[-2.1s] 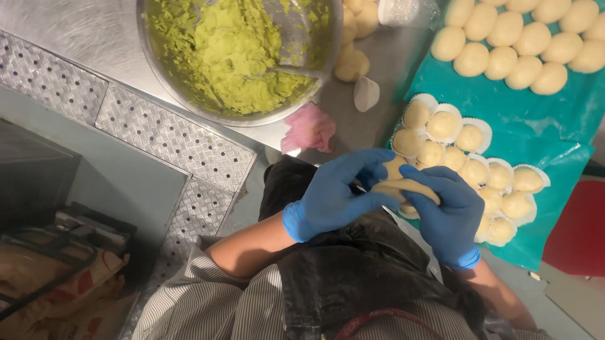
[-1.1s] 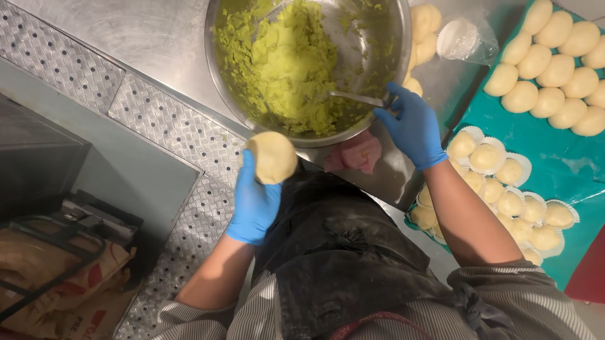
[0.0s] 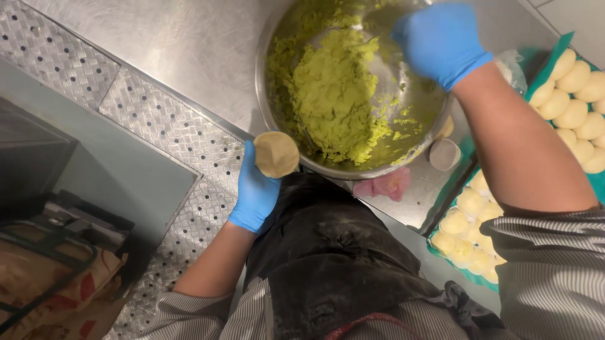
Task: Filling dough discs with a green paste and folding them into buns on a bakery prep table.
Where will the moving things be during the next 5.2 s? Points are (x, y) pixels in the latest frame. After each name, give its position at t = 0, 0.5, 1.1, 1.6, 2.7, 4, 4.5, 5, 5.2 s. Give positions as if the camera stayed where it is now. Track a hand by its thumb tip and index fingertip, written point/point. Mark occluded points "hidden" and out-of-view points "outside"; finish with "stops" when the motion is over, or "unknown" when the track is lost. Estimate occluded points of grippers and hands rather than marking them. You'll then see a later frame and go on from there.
dough disc / filled bun: (276, 154) (278, 161) (286, 157) (333, 105) (355, 126) (373, 158) (373, 163) stops
metal spoon: (389, 36) (398, 56) (408, 83) (413, 144) (424, 179) (443, 128) stops
left hand: (246, 146)/(269, 138) (251, 148)/(278, 143) (261, 143)/(286, 136) (354, 127)/(334, 84) (364, 149)/(353, 103) (372, 170)/(385, 134) (374, 168)/(385, 138) (371, 179)/(382, 129) (368, 180)/(377, 138)

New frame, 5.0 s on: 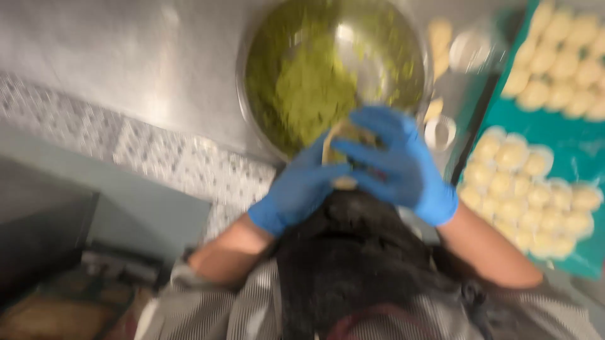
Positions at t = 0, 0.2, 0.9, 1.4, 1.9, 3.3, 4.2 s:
dough disc / filled bun: (346, 153) (343, 154) (344, 165) (347, 160) (371, 185) (398, 203) (411, 195)
left hand: (344, 166)/(352, 118) (343, 167)/(350, 127) (352, 170)/(369, 151) (353, 162)/(364, 141) (379, 186)/(392, 169) (414, 197)/(425, 166) (419, 191)/(436, 170)
right hand: (350, 169)/(340, 138) (348, 181)/(339, 154) (376, 171)/(367, 161) (381, 164)/(379, 159) (394, 174)/(397, 166) (423, 198)/(428, 184) (424, 201)/(436, 189)

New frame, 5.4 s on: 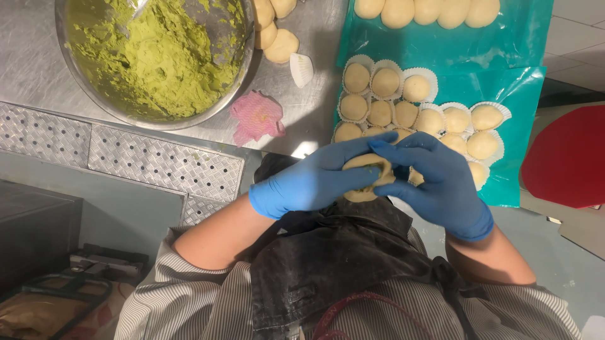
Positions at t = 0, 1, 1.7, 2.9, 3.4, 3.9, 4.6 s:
dough disc / filled bun: (368, 177) (365, 151) (361, 189) (384, 173) (400, 170) (448, 174) (451, 168)
left hand: (368, 169)/(386, 138) (367, 149)/(383, 122) (370, 135)/(390, 129) (359, 121)/(417, 131) (365, 127)/(388, 125) (314, 78)/(305, 80) (309, 78)/(285, 85)
right hand: (372, 184)/(379, 153) (379, 168)/(389, 154) (354, 200)/(360, 176) (394, 168)/(399, 171) (426, 144)/(420, 161) (477, 134)/(461, 162) (507, 153)/(465, 149)

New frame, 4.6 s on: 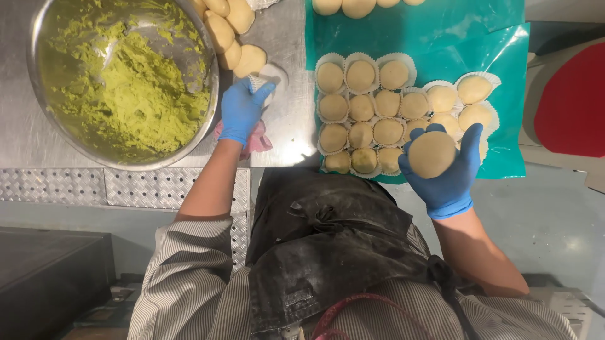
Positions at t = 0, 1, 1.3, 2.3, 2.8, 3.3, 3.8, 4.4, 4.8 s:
dough disc / filled bun: (431, 154) (363, 154) (356, 146) (353, 136) (349, 138) (441, 58) (416, 56) (412, 80) (412, 80)
white paper baking cup: (261, 89) (301, 116) (332, 146) (331, 154) (343, 127) (444, 44) (420, 38) (415, 71) (415, 71)
stack of white paper cups: (270, 83) (258, 101) stops
left hand: (278, 87)/(258, 97) (313, 122)/(308, 126) (357, 168)/(333, 119) (335, 113)/(358, 109) (353, 115)/(352, 108) (349, 137)/(351, 122) (383, 96)/(389, 61) (335, 122)/(343, 107) (263, 153)/(277, 174)
right hand: (485, 130)/(442, 133) (377, 127)/(361, 127) (367, 131)/(362, 125) (366, 135)/(374, 109) (365, 121)/(370, 90) (453, 52)/(457, 40) (419, 58)/(420, 41) unknown

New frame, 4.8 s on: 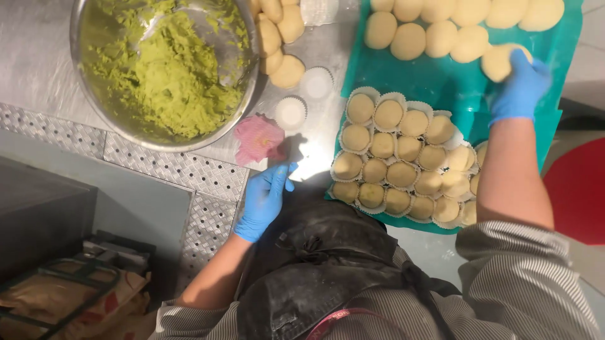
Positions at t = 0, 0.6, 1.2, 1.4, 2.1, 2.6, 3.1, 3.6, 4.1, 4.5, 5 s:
pale dough piece: (504, 61) (257, 269) (153, 313) (166, 312) (178, 324) (90, 290) (19, 316) (101, 273) (167, 168) (169, 157) (173, 159)
metal spoon: hidden hidden hidden hidden (353, 103) (353, 103) (353, 103) (353, 103) (353, 103) (346, 100) (275, 123)
left hand: (286, 166)/(293, 189) (327, 183)/(340, 160) (311, 189)/(313, 168) (303, 191)/(305, 169) (304, 212)/(308, 191) (275, 202)/(278, 185) (270, 201)/(277, 183) (255, 226)/(255, 162) (194, 155)/(219, 143) (201, 152)/(221, 139) (198, 146)/(220, 136)
right hand: (513, 43)/(533, 58) (372, 161)/(348, 150) (331, 186)/(345, 156) (349, 174)/(351, 164) (331, 205)/(338, 192) (305, 207)/(311, 185) (284, 210)/(296, 182) (301, 201)/(296, 188) (372, 71)/(391, 50) (371, 82)/(384, 77) (325, 99)/(316, 112)

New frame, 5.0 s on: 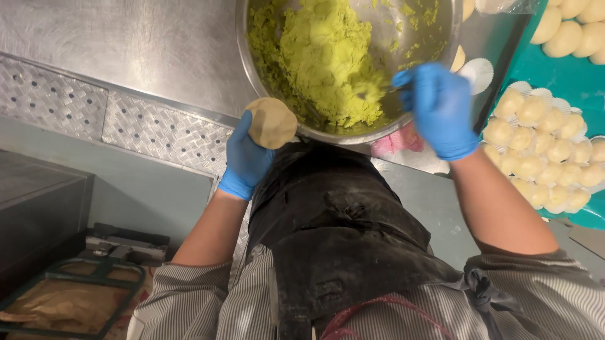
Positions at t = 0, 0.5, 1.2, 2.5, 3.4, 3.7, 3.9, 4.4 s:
pale dough piece: (270, 123) (272, 126) (318, 114) (311, 121) (442, 187) (460, 187) (474, 204) (455, 213)
metal spoon: (389, 88) (372, 81) (416, 98) (410, 100) (585, 122) stops
left hand: (247, 112)/(267, 103) (250, 118)/(270, 105) (322, 114)/(325, 90) (307, 123)/(314, 98) (459, 197)/(478, 175) (482, 196)/(490, 171) (488, 217)/(496, 192) (482, 219)/(486, 197)
right hand: (423, 67)/(404, 80) (388, 38)/(379, 60) (478, 72)/(457, 91) (453, 82)/(436, 87) (463, 192)/(469, 186) (488, 193)/(497, 195) (489, 220)/(509, 202) (466, 227)/(485, 219)

